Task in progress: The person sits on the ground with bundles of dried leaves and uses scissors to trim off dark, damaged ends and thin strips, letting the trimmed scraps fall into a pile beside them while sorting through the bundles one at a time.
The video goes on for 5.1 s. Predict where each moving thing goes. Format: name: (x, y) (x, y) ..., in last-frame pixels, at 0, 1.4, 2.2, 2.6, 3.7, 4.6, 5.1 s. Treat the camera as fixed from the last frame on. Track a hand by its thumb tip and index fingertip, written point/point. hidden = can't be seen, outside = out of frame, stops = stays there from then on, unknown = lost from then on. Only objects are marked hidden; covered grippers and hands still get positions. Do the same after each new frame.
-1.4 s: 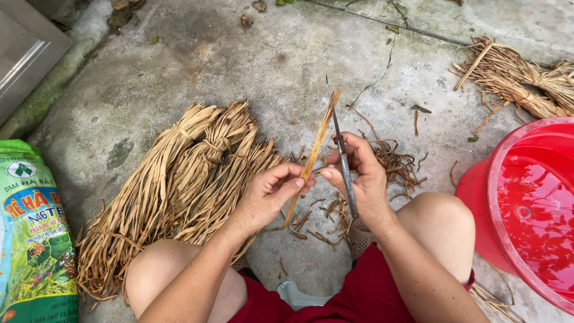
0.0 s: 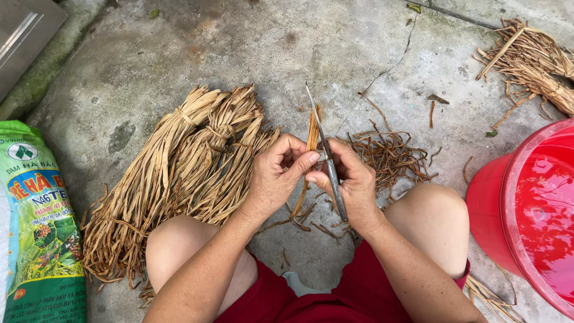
large metal scissors: (327, 157) (361, 130) (372, 134) (367, 139) (321, 167) (330, 153) (321, 152)
bunch of dried leaf strips: (309, 157) (265, 179) (308, 179) (308, 182) (289, 177) stops
left hand: (314, 156)/(306, 156) (273, 170)/(266, 167) (326, 182)/(323, 171) (322, 177)/(312, 165) (293, 164)/(300, 158) (308, 173)/(301, 161) (283, 156)/(286, 136)
right hand: (308, 177)/(322, 142) (346, 143)/(346, 133) (334, 164)/(356, 129) (333, 162)/(356, 131) (301, 200)/(319, 153) (307, 179)/(312, 154) (303, 184)/(309, 156)

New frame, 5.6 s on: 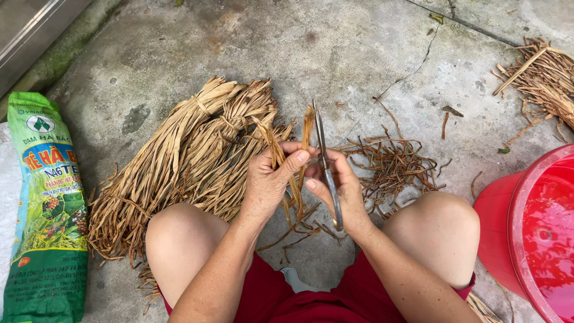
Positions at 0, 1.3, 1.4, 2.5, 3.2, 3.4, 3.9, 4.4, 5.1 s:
large metal scissors: (325, 163) (364, 146) (370, 143) (377, 135) (339, 168) (337, 167) (339, 167) (348, 163) (394, 153)
bunch of dried leaf strips: (291, 166) (244, 155) (219, 155) (286, 158) (294, 175) (296, 177) (302, 174) (307, 176) (240, 133)
left hand: (304, 154)/(308, 148) (238, 128)/(253, 128) (212, 120)/(215, 118) (299, 156)/(295, 158) (310, 163)/(314, 147) (321, 161)/(316, 147) (322, 156)/(323, 152) (325, 158)/(328, 158) (252, 131)/(246, 133)
right hand: (306, 182)/(314, 153) (347, 157)/(347, 148) (355, 152)/(353, 144) (359, 145)/(356, 139) (318, 188)/(334, 152) (316, 185)/(332, 156) (315, 185)/(340, 150) (325, 179)/(337, 155) (376, 162)/(375, 153)

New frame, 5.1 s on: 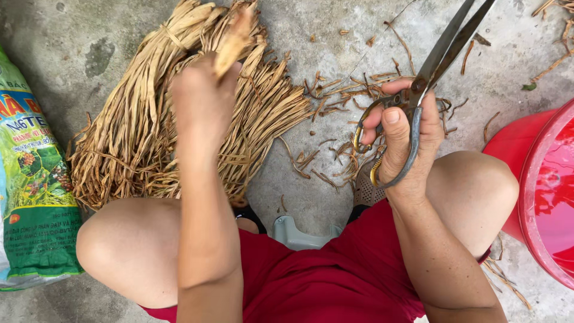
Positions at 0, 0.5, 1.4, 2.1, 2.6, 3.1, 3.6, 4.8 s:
large metal scissors: (415, 94) (409, 82) (356, 107) (356, 114) (355, 112) (386, 101) (389, 99) (365, 91)
bunch of dried leaf strips: (220, 72) (261, 125) (293, 114) (307, 122) (312, 124) (276, 103) (263, 110) (252, 125)
left hand: (234, 70)/(227, 71) (271, 113)/(263, 111) (304, 75)/(311, 72) (327, 100)/(330, 98) (333, 100)/(340, 97) (285, 76)/(294, 63) (276, 97)/(267, 97) (268, 109)/(259, 98)
right hand: (391, 107)/(388, 95) (384, 97)/(381, 85) (326, 125)/(349, 84) (322, 138)/(358, 90) (324, 136)/(348, 99) (352, 116)/(365, 98) (362, 113)/(370, 97) (340, 110)/(345, 94)

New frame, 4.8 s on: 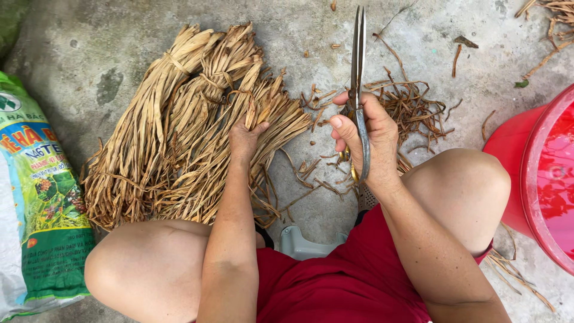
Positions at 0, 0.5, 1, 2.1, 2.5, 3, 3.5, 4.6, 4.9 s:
large metal scissors: (354, 99) (339, 108) (325, 122) (365, 106) (371, 108) (371, 112) (369, 106) (335, 120) (344, 118)
bunch of dried leaf strips: (254, 139) (256, 136) (281, 140) (268, 128) (94, 199) (224, 125) (267, 142) (280, 137) (283, 141)
left hand: (268, 123)/(259, 113) (256, 93)/(251, 92) (297, 100)/(297, 100) (281, 100)/(274, 90) outside/(38, 172) (263, 96)/(255, 95) (270, 134)/(268, 129) (302, 120)/(306, 116) (298, 110)/(302, 109)
right hand: (332, 117)/(336, 102) (315, 128)/(323, 107) (300, 146)/(330, 102) (337, 122)/(347, 107) (346, 122)/(352, 110) (346, 122)/(352, 110) (345, 121)/(351, 107) (313, 139)/(326, 109) (314, 143)/(332, 105)

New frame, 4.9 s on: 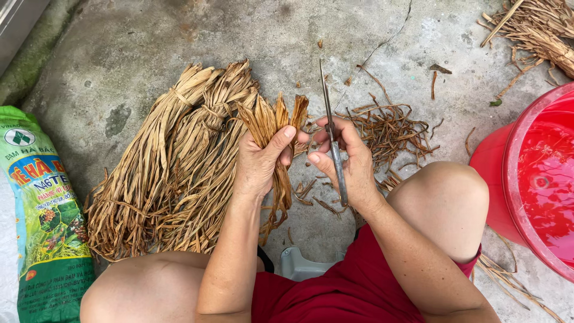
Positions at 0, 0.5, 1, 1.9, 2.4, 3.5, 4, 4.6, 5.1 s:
large metal scissors: (332, 135) (325, 140) (332, 132) (357, 126) (359, 123) (326, 143) (328, 133) (341, 111) (372, 103)
bunch of dried leaf strips: (278, 157) (286, 158) (284, 157) (273, 164) (274, 156) (289, 155) (284, 153) (288, 108) (316, 118)
left hand: (290, 128)/(294, 128) (306, 135)/(307, 132) (303, 134)/(303, 127) (282, 146)/(275, 143) (284, 130)/(283, 133) (310, 133)/(310, 130) (306, 129)/(306, 128) (318, 99)/(315, 73) (341, 158)/(326, 71)
right hand: (306, 157)/(320, 124) (300, 162)/(325, 123) (309, 152)/(322, 130) (337, 136)/(342, 127) (338, 134)/(344, 123) (304, 153)/(322, 122) (306, 151)/(317, 131) (301, 154)/(330, 103) (329, 104)/(356, 77)

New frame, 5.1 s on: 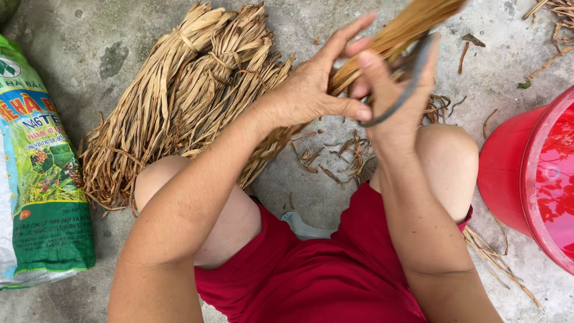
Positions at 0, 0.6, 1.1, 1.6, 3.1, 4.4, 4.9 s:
large metal scissors: (414, 61) (557, 15) (570, 30) hidden (464, 190) (486, 48) (427, 72)
bunch of dried leaf strips: (354, 70) (382, 9) (400, 4) (525, 129) (494, 254) stops
single dried leaf strip: hidden hidden hidden hidden hidden (387, 105) (364, 91)
left hand: (370, 122)/(370, 15) (278, 57)/(281, 53) (281, 12)/(284, 23) (323, 47)/(325, 36) (256, 82)/(253, 76) (375, 126)/(375, 128) (363, 95)/(362, 88)
right hand: (365, 58)/(401, 28) (554, 6)/(559, 4) (559, 18)/(571, 5) outside (460, 183)/(464, 173) (430, 69)/(467, 38) (389, 104)/(412, 57)

